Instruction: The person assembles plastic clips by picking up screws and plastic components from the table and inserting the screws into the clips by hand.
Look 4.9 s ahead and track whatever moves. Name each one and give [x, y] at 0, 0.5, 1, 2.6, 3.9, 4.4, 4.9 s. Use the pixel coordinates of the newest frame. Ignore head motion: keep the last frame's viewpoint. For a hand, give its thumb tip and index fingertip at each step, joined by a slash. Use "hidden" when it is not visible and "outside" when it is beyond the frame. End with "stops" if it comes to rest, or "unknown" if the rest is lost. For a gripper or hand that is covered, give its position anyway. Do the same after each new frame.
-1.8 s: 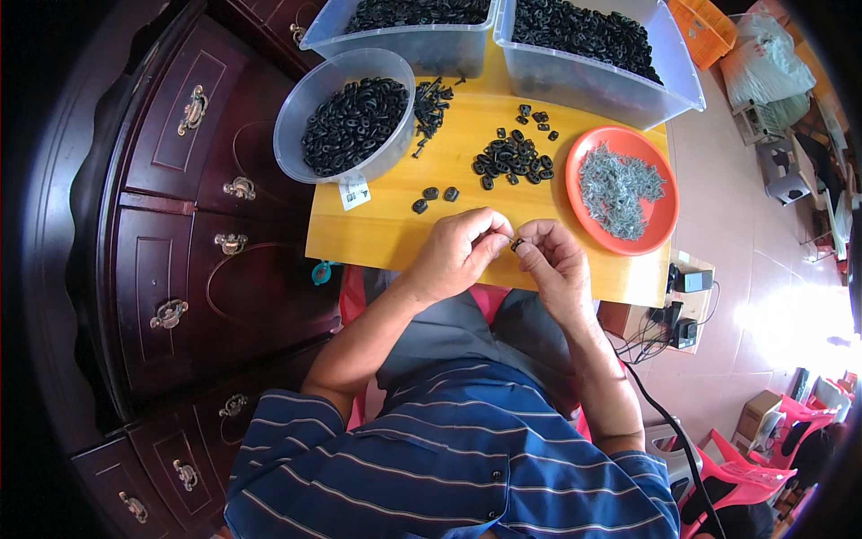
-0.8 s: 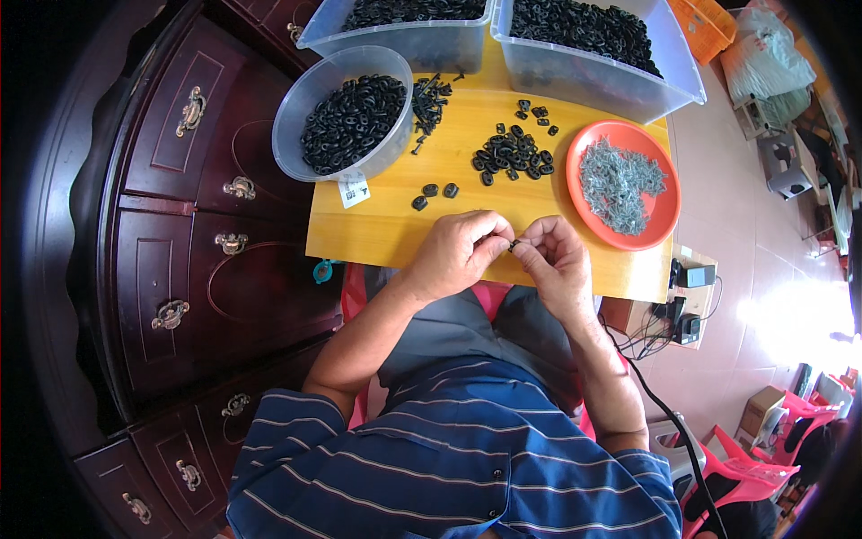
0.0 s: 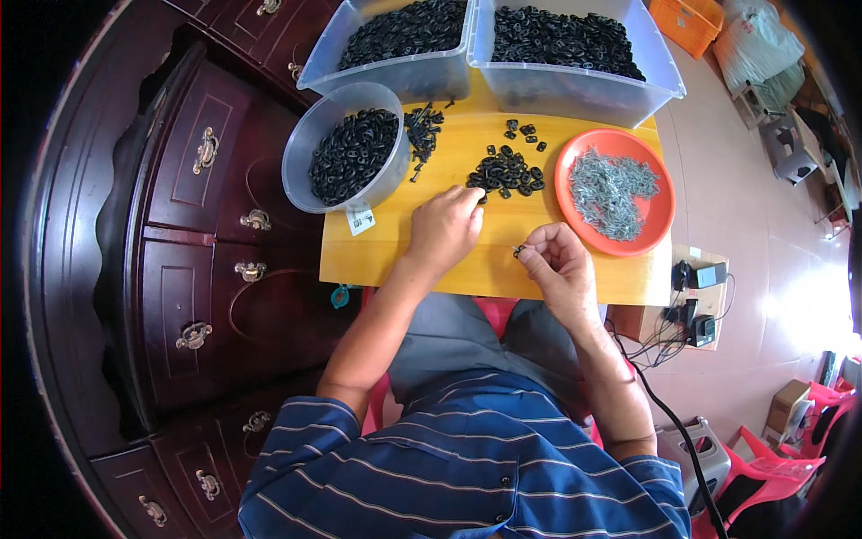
black plastic clip base: [519, 251] [524, 245] [544, 230] [540, 234] [523, 245] [518, 250] [539, 238]
black plastic clip cover: [482, 199] [492, 218] [517, 239] hidden hidden hidden [520, 250]
small metal fastener: [519, 248] [523, 242] [544, 223] [541, 229] [522, 241] [516, 246] [538, 232]
left hand: [477, 210]/[481, 194] [485, 220]/[490, 209] [513, 248]/[512, 237] [551, 292]/[553, 292] [545, 282]/[555, 271] [546, 290]/[553, 265] [515, 255]/[516, 243]
right hand: [522, 253]/[530, 244] [526, 248]/[535, 238] [549, 230]/[551, 224] [545, 238]/[550, 225] [525, 250]/[533, 235] [520, 257]/[527, 242] [545, 239]/[551, 224]

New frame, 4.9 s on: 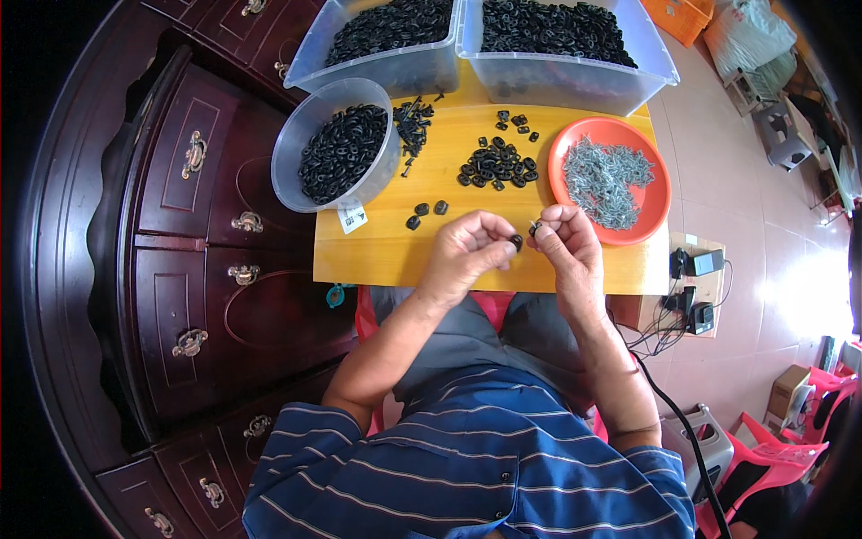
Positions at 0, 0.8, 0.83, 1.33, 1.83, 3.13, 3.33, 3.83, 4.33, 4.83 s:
black plastic clip base: [535, 229] [515, 240] [515, 240] [521, 242] [518, 247] [516, 251] [516, 252] [526, 240] [527, 235] [514, 244]
black plastic clip cover: [516, 243] [507, 234] [507, 234] [498, 235] [503, 244] [511, 248] [510, 251] [525, 237] [527, 232] [513, 241]
small metal fastener: [533, 224] [525, 234] [525, 234] [519, 241] [516, 246] hidden hidden hidden hidden hidden
left hand: [511, 247]/[512, 236] [503, 239]/[507, 230] [503, 238]/[507, 230] [493, 236]/[495, 237] [496, 242]/[499, 244] [508, 247]/[509, 250] [508, 251]/[508, 252] [501, 231]/[508, 240] [523, 253]/[513, 213] [514, 250]/[517, 224]
right hand: [540, 230]/[546, 215] [523, 241]/[522, 231] [522, 241]/[522, 231] [528, 241]/[524, 231] [525, 247]/[526, 235] [524, 247]/[525, 240] [520, 251]/[519, 245] [532, 234]/[524, 239] [541, 229]/[527, 231] [532, 234]/[515, 240]

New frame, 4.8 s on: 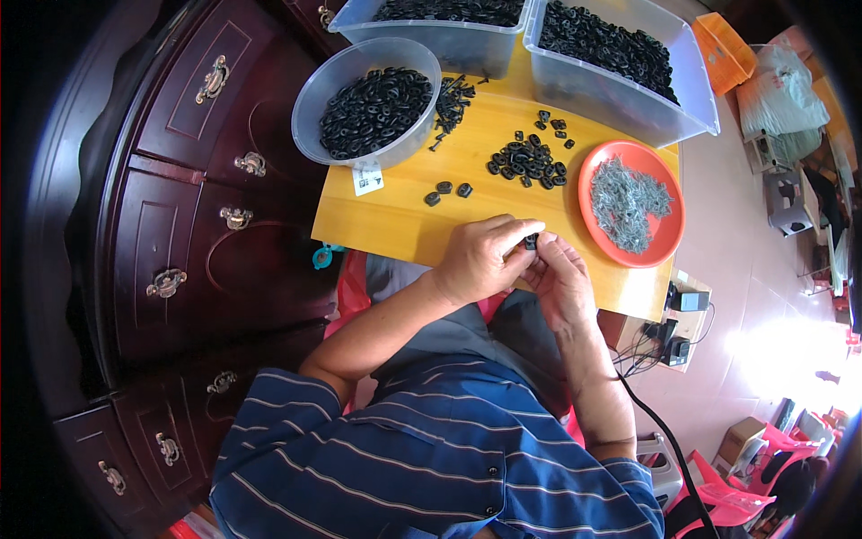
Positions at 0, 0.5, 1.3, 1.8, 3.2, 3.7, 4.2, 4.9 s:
black plastic clip base: [531, 243] [532, 242] [531, 243] [484, 227] hidden hidden hidden [515, 247]
black plastic clip cover: [531, 240] [532, 239] [531, 240] [484, 225] hidden hidden hidden [515, 247]
left hand: [530, 249]/[541, 224] [527, 250]/[537, 226] [533, 250]/[542, 225] [478, 185]/[481, 164] [479, 189]/[495, 163] [487, 220]/[509, 161] [498, 229]/[528, 177] [513, 224]/[520, 218]
right hand: [549, 237]/[531, 239] [543, 236]/[530, 238] [541, 237]/[530, 241] [496, 223]/[503, 219] [534, 190]/[538, 194] [508, 228]/[503, 231] [505, 239]/[501, 238] [518, 228]/[514, 228]

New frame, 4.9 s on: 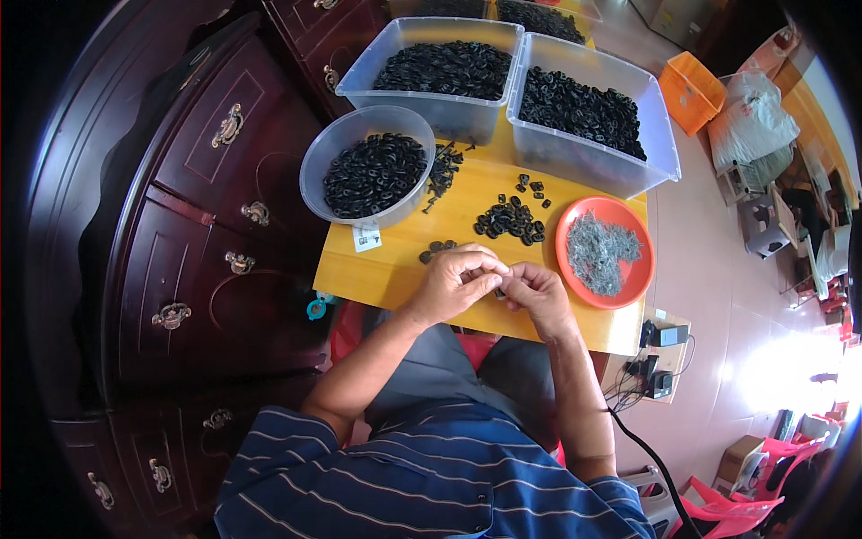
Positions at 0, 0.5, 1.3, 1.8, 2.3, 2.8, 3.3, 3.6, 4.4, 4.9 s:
black plastic clip base: hidden hidden [503, 279] [503, 268] [499, 269] [502, 268] [500, 270] [499, 271] [526, 254] [524, 257]
small metal fastener: hidden hidden [500, 273] [498, 264] [496, 266] [497, 266] [497, 269] [497, 270] [525, 250] [524, 253]
left hand: [499, 277]/[505, 272] [497, 285]/[501, 281] [494, 277]/[493, 273] [491, 264]/[493, 262] [489, 265]/[489, 264] [489, 267]/[487, 264] [490, 271]/[489, 267] [490, 270]/[490, 266] [479, 260]/[482, 237] [486, 264]/[483, 255]
right hand: [503, 281]/[499, 281] [504, 288]/[500, 286] [505, 271]/[503, 271] [508, 267]/[504, 267] [505, 271]/[503, 267] [506, 270]/[503, 264] [502, 275]/[502, 266] [501, 275]/[500, 269] [531, 257]/[532, 249] [529, 259]/[530, 251]

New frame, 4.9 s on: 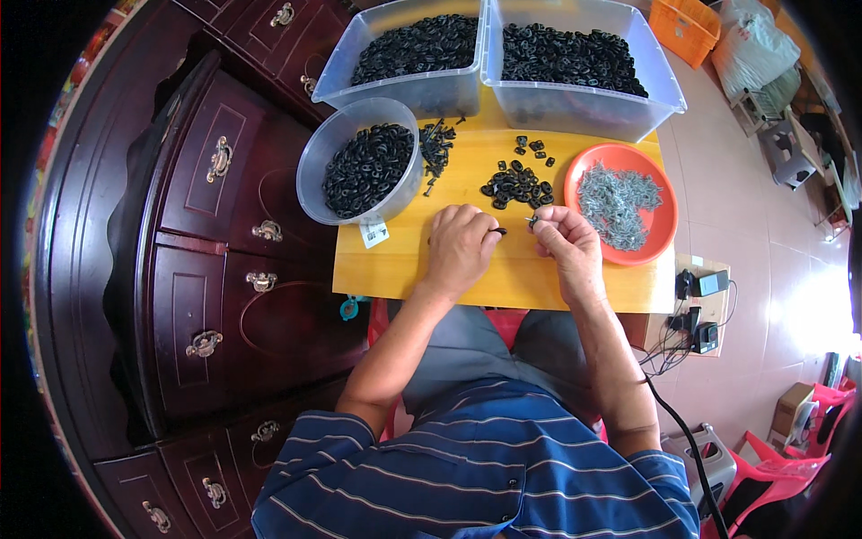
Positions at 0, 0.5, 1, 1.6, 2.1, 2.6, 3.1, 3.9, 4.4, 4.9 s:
black plastic clip base: [533, 222] [527, 227] [518, 235] [514, 239] [508, 247] [503, 249] [503, 249] [496, 241] [485, 234] [458, 220]
black plastic clip cover: [500, 230] [498, 234] [498, 231] [506, 238] [504, 246] [502, 248] [503, 247] [495, 238] [483, 233] [458, 218]
small metal fastener: [532, 218] [527, 223] [516, 231] hidden hidden hidden hidden hidden hidden hidden
left hand: [497, 236]/[492, 228] [497, 240]/[494, 231] [501, 242]/[500, 219] [505, 250]/[508, 226] [505, 260]/[511, 235] [505, 258]/[506, 229] [511, 257]/[509, 233] [508, 249]/[506, 229] [497, 241]/[493, 223] [469, 221]/[462, 205]
right hand: [539, 223]/[538, 215] [535, 227]/[533, 219] [526, 235]/[523, 227] [519, 240]/[517, 232] [515, 241]/[510, 248] [514, 242]/[503, 247] [520, 241]/[510, 244] [522, 239]/[510, 240] [537, 228]/[526, 226] [538, 226]/[527, 225]

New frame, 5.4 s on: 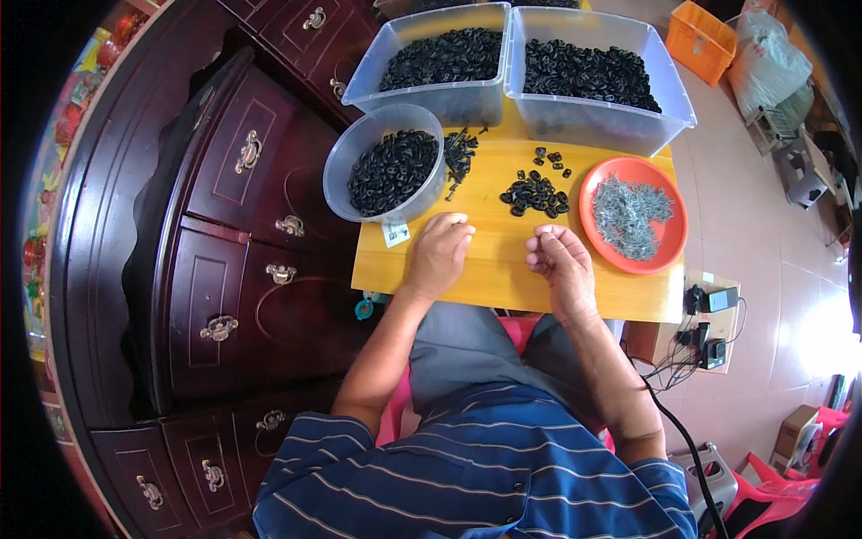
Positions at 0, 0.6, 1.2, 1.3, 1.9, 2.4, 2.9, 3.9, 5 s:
black plastic clip piece: hidden hidden [525, 199] [525, 199] hidden hidden hidden hidden [543, 257]
left hand: [468, 238]/[470, 229] [516, 217]/[523, 195] [523, 203]/[522, 194] [523, 203]/[523, 194] [531, 195]/[527, 195] [557, 236]/[555, 233] [588, 252]/[606, 236] [588, 245]/[589, 241] [538, 240]/[536, 235]
right hand: [547, 234]/[538, 232] [522, 276]/[522, 273] [527, 280]/[529, 274] [528, 281]/[529, 274] [550, 245]/[542, 243] [566, 236]/[561, 240] [503, 293]/[498, 287] [510, 299]/[502, 294] [550, 251]/[542, 250]

